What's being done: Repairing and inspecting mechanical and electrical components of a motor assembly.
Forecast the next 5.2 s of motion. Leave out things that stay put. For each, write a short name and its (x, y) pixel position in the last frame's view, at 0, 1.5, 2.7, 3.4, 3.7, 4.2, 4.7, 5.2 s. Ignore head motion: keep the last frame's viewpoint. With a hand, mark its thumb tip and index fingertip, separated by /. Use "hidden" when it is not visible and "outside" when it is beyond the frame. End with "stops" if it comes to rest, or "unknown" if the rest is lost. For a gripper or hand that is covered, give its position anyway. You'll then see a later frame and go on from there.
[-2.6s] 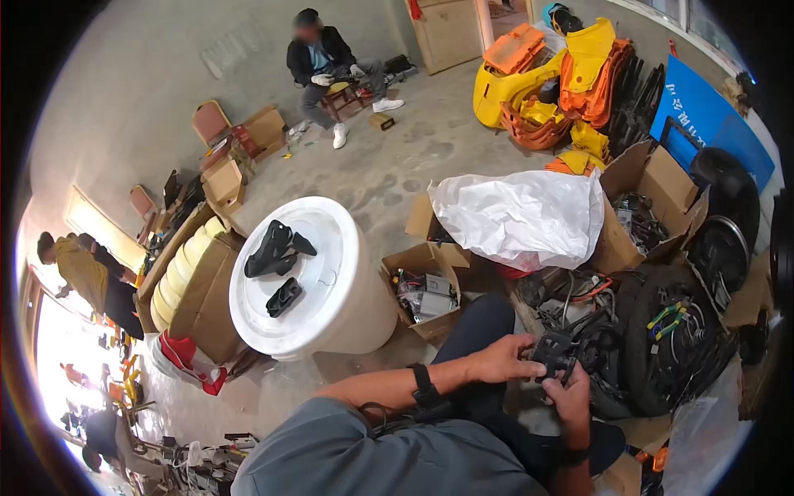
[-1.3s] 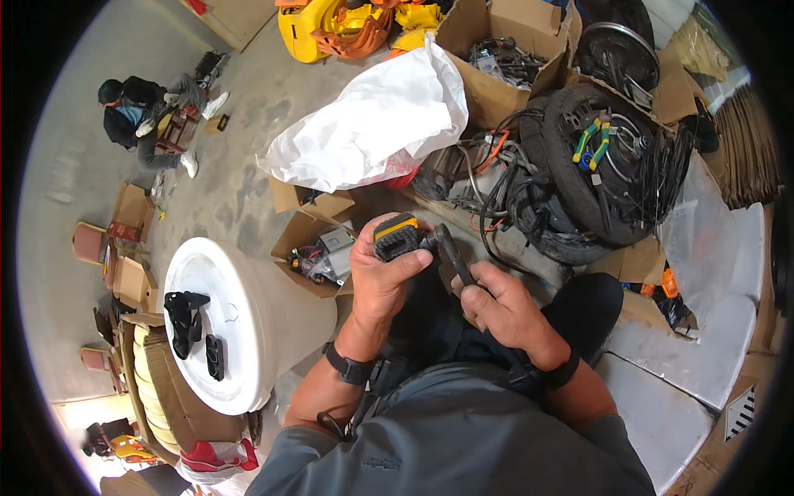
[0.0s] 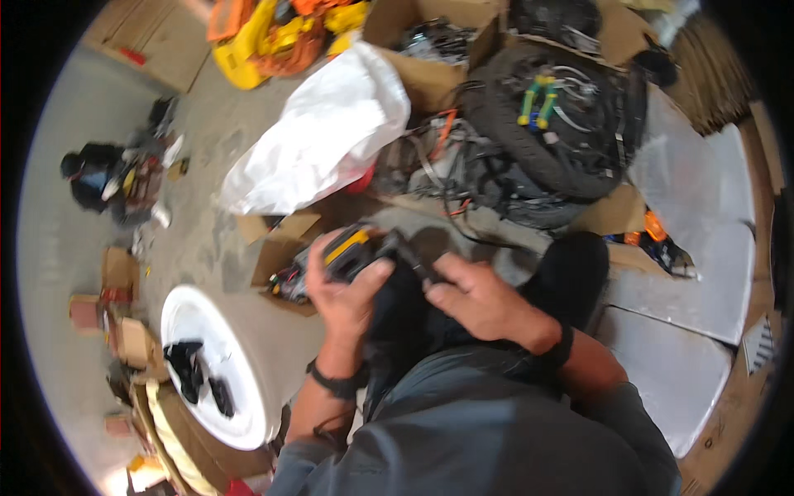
black pedal with crank arm: (356, 253) (388, 271) (413, 269) (416, 278) (438, 280) (484, 214) (487, 209) (465, 213)
left hand: (386, 263)/(350, 229) (374, 279)/(386, 241) (420, 284)/(428, 239) (418, 283)/(437, 246) (426, 272)/(456, 253) (471, 181)/(484, 181) (479, 218)/(484, 206) (458, 224)/(460, 207)
right hand: (431, 293)/(430, 281) (453, 280)/(439, 285) (444, 292)/(439, 283) (455, 286)/(445, 302) (463, 285)/(464, 326) (528, 248)/(515, 258) (518, 242)/(511, 240) (499, 245)/(493, 242)

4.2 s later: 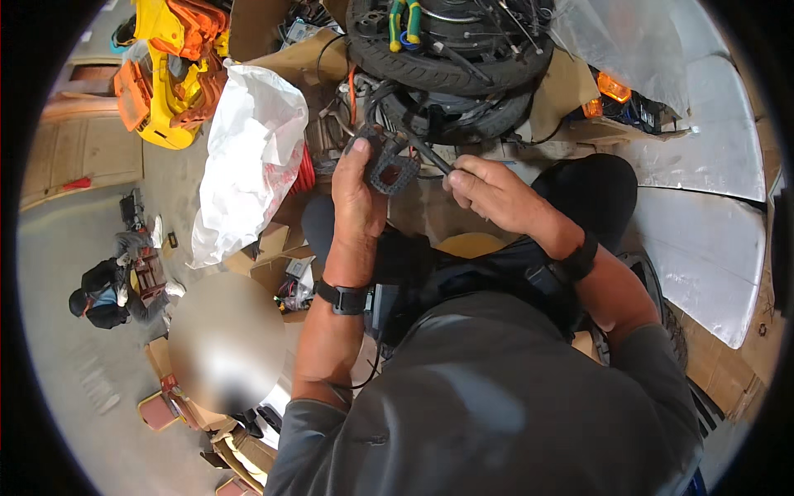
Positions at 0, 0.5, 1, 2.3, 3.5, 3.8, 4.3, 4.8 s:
black pedal with crank arm: (391, 165) (409, 153) (389, 168) outside (442, 18) stops
dark-handled knife: hidden hidden hidden hidden (434, 122) (412, 139) (438, 141) (461, 91)
left hand: (360, 141)/(381, 131) (401, 167)/(404, 151) (385, 182)/(383, 164) (434, 148)/(429, 138) (468, 174)/(459, 157) (450, 192)/(441, 178) (474, 194)/(469, 176) (429, 155)/(421, 150)
right hand: (454, 177)/(451, 192) (460, 169)/(455, 169) (443, 181)/(439, 179) (476, 54)/(472, 42) (472, 68)/(477, 33) (480, 72)/(481, 34) (440, 147)/(441, 139) (474, 100)/(465, 100)

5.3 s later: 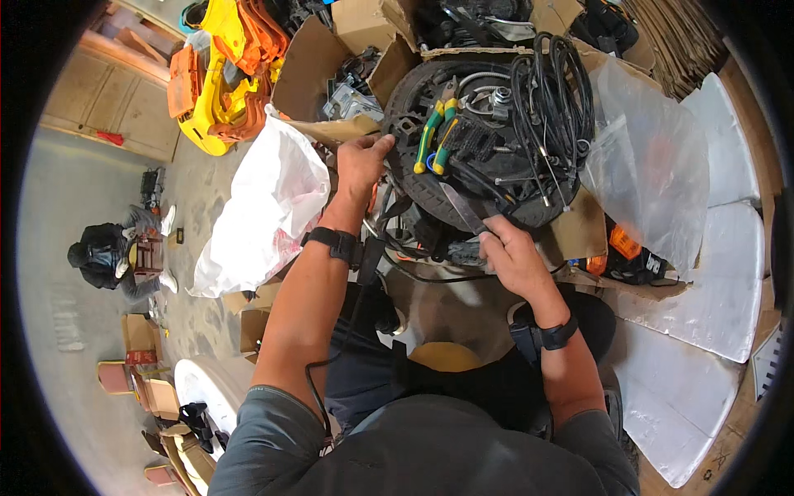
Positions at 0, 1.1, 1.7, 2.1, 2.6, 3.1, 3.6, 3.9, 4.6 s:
dark-handled knife: (476, 226) (442, 242) (425, 259) (407, 275) (414, 278) (413, 289) (413, 289) (430, 280) hidden
small metal sprocket: (402, 131) (409, 293) (401, 283) (390, 285) (369, 292) (372, 290) (370, 290) (391, 275) hidden
left hand: (385, 137)/(386, 144) (402, 302)/(397, 277) (396, 288)/(389, 269) (383, 285)/(386, 268) (346, 283)/(367, 266) (356, 284)/(363, 265) (370, 288)/(371, 269) (391, 282)/(391, 264) (370, 278)/(366, 263)
right hand: (485, 236)/(482, 232) (432, 271)/(433, 266) (421, 288)/(426, 273) (412, 299)/(413, 278) (434, 285)/(437, 277) (431, 293)/(424, 281) (427, 294)/(420, 287) (440, 285)/(437, 285) (455, 254)/(447, 240)

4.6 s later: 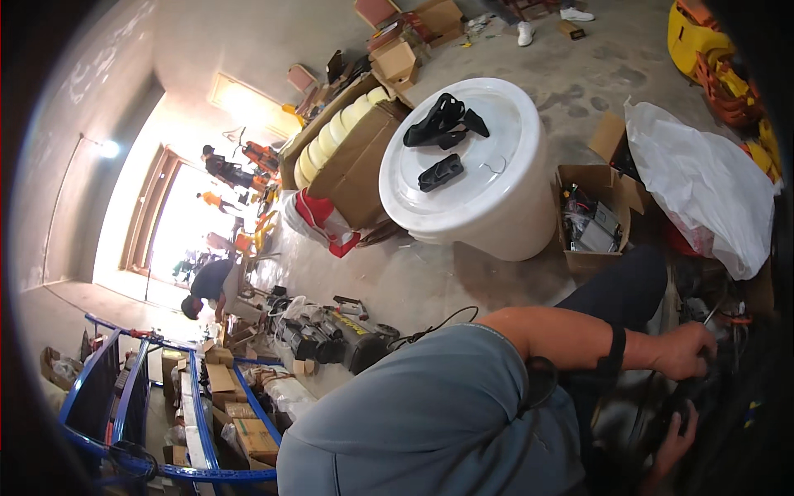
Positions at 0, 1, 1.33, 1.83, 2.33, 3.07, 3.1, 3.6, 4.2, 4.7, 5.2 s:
small metal sprocket: hidden (678, 417) (674, 415) (671, 424) (714, 383) hidden hidden hidden hidden hidden hidden
left hand: (697, 371)/(706, 361) (671, 421)/(676, 418) (668, 417)/(676, 410) (663, 423)/(677, 414) (710, 371)/(717, 363) unknown
right hand: (679, 417)/(689, 404) (673, 428)/(683, 420) (666, 424)/(675, 416) (664, 434)/(670, 425) (690, 424)/(683, 412) (683, 431)/(677, 423) (684, 432)/(678, 424) (674, 429)/(680, 422) (665, 440)/(667, 435) (661, 456)/(662, 451) (664, 460)/(666, 454)

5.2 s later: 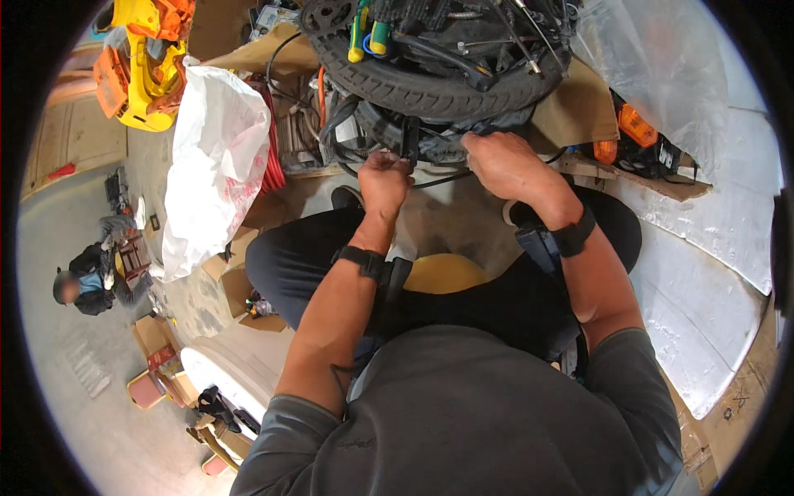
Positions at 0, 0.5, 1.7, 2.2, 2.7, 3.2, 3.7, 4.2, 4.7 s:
dark-handled knife: (459, 144) (453, 142) (412, 163) (409, 160) (402, 168) (420, 128) (426, 124) (423, 129) (414, 138)
flat black metal bracket: (409, 140) (417, 171) (401, 202) (395, 196) (381, 195) (385, 177) (380, 171) (375, 170) (373, 177)
left hand: (406, 158)/(403, 162) (418, 193)/(421, 188) (403, 213)/(399, 209) (399, 206)/(393, 203) (383, 204)/(378, 199) (367, 193)/(363, 169) (357, 196)/(345, 161) (344, 190)/(332, 157) (340, 185)/(333, 161)
right hand: (485, 157)/(479, 154) (466, 157)/(467, 151) (425, 192)/(421, 182) (425, 184)/(423, 176) (408, 184)/(408, 169) (414, 157)/(404, 149) (421, 162)/(398, 139) (418, 171)/(398, 148) (411, 176)/(391, 154)

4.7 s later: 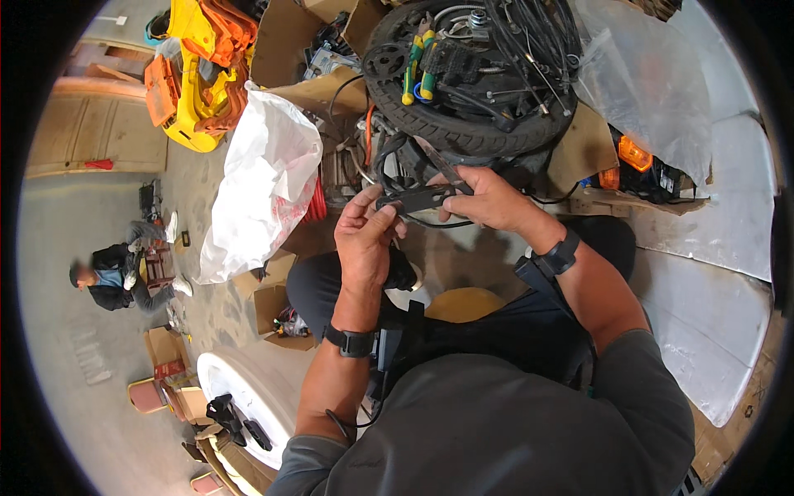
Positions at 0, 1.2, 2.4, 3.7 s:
black pedal with crank arm: (459, 66) (459, 66) (459, 66) (477, 64)
dark-handled knife: (449, 172) (462, 172) (483, 114) (533, 107)
flat black metal bracket: (417, 200) (445, 220) (413, 195) (452, 121)
left hand: (386, 208)/(381, 188) (453, 240)/(452, 239) (430, 211)/(418, 214) (450, 141)/(438, 117)
right hand: (446, 204)/(430, 186) (456, 195)/(446, 191) (492, 128)/(492, 108) (510, 125)/(499, 109)

